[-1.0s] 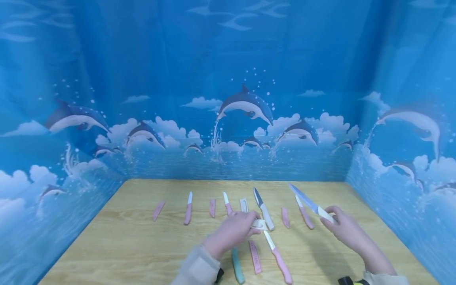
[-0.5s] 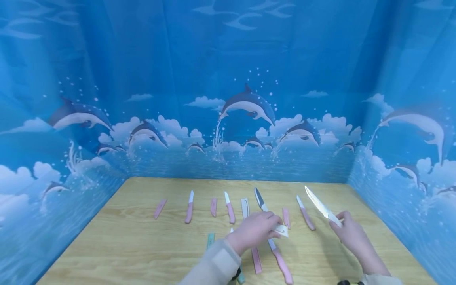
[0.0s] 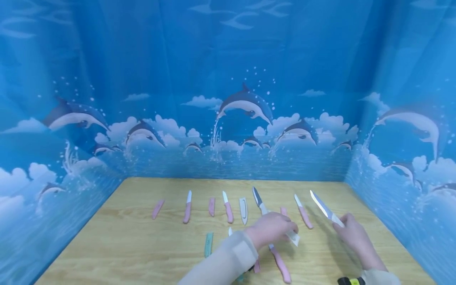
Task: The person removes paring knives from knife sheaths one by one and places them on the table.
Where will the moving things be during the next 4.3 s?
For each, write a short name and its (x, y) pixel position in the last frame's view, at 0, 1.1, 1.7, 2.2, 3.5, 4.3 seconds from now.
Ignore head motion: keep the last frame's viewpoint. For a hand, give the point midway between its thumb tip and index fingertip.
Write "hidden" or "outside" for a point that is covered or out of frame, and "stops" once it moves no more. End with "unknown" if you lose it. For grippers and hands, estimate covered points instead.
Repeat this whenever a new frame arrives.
white-handled steel knife: (333, 218) (335, 226) (335, 229) (333, 234) stops
white knife sheath: (292, 237) (302, 252) (306, 255) stops
left hand: (293, 239) (305, 265) (306, 268) (307, 265) (309, 264) (305, 271)
right hand: (338, 222) (338, 233) (338, 236) (335, 242) stops

